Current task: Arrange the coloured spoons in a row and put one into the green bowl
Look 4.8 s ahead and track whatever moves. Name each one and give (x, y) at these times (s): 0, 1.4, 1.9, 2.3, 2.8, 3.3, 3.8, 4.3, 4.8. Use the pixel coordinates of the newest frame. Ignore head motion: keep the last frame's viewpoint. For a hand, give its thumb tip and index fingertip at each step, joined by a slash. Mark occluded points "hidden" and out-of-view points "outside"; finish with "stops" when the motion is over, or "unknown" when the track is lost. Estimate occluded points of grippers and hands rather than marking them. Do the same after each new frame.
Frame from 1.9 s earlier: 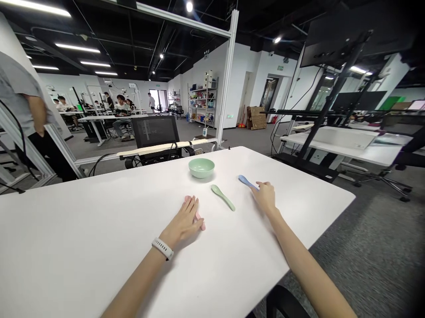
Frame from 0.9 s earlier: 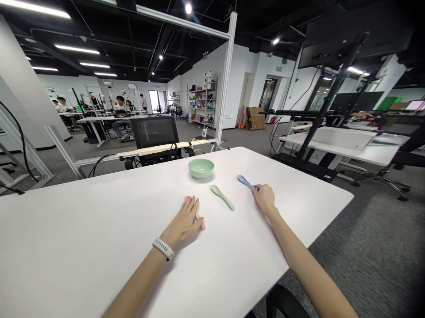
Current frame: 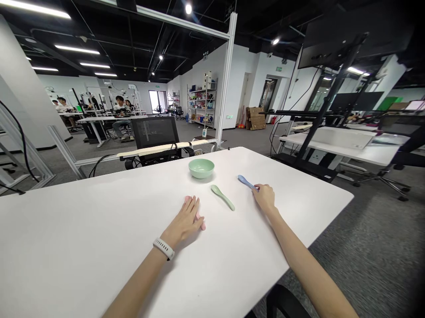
blue spoon: (250, 185) (247, 187) (247, 187) (247, 187) (249, 184) (207, 167) (209, 171) stops
left hand: (203, 217)/(200, 200) (89, 244)/(82, 233) stops
right hand: (255, 188)/(254, 187) (244, 184)/(241, 180) (225, 188)/(222, 186) (229, 185)/(226, 182) (250, 183)/(250, 187) (209, 167)/(210, 169) (223, 166)/(221, 163) (230, 182)/(226, 181) (209, 167)/(213, 172)

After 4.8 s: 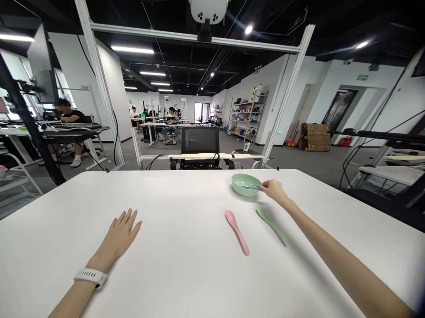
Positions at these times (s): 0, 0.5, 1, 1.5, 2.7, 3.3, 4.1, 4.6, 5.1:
blue spoon: (254, 187) (242, 183) (220, 215) (230, 225) (238, 228) stops
pink spoon: (238, 232) (238, 232) (238, 232) (249, 223) (305, 217) stops
left hand: (138, 223)/(134, 212) (194, 212)/(200, 200) (215, 219)/(225, 207) (232, 232)/(235, 217) (253, 243)/(242, 224) stops
right hand: (255, 184)/(258, 191) (247, 182)/(246, 188) (233, 219)/(234, 214) (247, 222)/(245, 219) (305, 217)/(305, 223) stops

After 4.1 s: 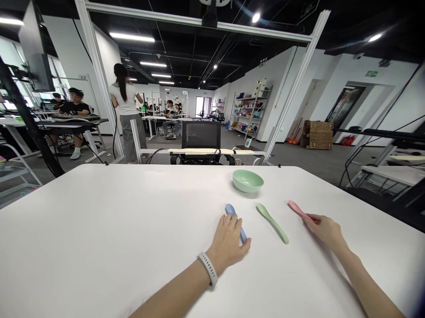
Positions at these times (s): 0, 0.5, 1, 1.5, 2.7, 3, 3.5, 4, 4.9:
blue spoon: (238, 223) (239, 224) (239, 224) (239, 224) (236, 224) (236, 224) (236, 224) (234, 220) (248, 182)
left hand: (252, 239)/(243, 221) (252, 239)/(243, 220) (252, 239)/(243, 220) (252, 239)/(243, 219) (133, 220)/(133, 210) stops
right hand: (305, 216)/(303, 221) (305, 216)/(303, 220) (303, 216)/(302, 220) (304, 216)/(303, 219) (272, 212)/(265, 207) (273, 212)/(265, 208) (275, 208)/(268, 204) (235, 224)/(229, 216) (250, 179)/(248, 179)

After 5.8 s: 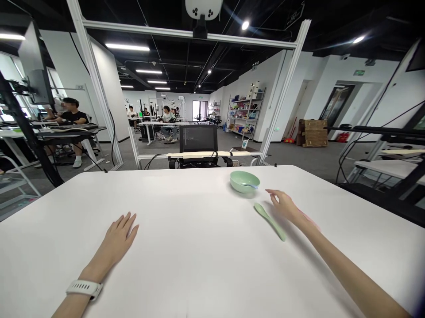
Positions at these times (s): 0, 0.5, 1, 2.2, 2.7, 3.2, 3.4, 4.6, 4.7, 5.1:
blue spoon: (248, 185) (246, 182) (244, 175) (230, 225) stops
pink spoon: (309, 219) (309, 219) (309, 219) (309, 219) (309, 219) (300, 212) (298, 210) (269, 220) stops
green spoon: (270, 221) (270, 221) (270, 221) (270, 221) (267, 212) (292, 211) (304, 210) (269, 218) stops
right hand: (271, 196)/(263, 192) (246, 183)/(244, 182) (243, 178)/(242, 176) (229, 214)/(230, 206) (264, 213)/(264, 215) unknown

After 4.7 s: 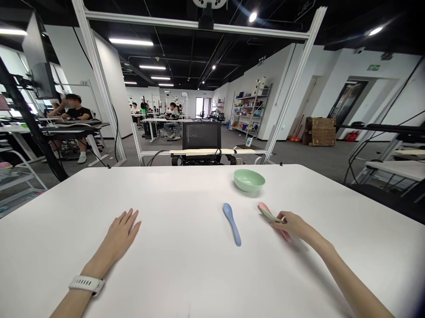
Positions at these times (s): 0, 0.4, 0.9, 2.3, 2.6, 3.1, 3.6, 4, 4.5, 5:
green spoon: (275, 219) (278, 218) (309, 213) (307, 214) (308, 214) (314, 218) stops
right hand: (272, 223)/(279, 225) (269, 218)/(280, 221) (299, 211)/(307, 214) (305, 210)/(307, 215) (307, 211)/(307, 214) (301, 204)/(296, 202) (276, 208)/(267, 204) stops

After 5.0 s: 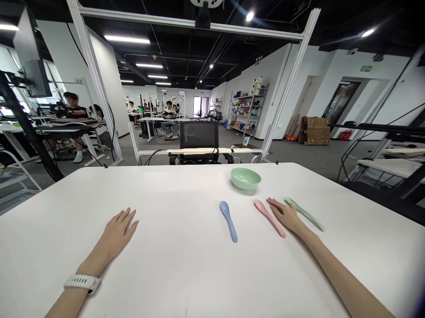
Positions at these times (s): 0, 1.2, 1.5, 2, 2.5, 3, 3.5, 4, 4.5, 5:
blue spoon: (229, 221) (229, 221) (229, 221) (229, 221) (229, 221) (251, 187) (247, 180) (253, 183) (253, 183) (248, 178)
right hand: (272, 206)/(264, 203) (272, 205)/(264, 202) (268, 206)/(261, 200) (267, 205)/(261, 201) (231, 217)/(231, 208) (249, 190)/(246, 187) (247, 179)/(247, 184) (266, 187)/(260, 182) (270, 203)/(262, 200) (248, 176)/(248, 179)

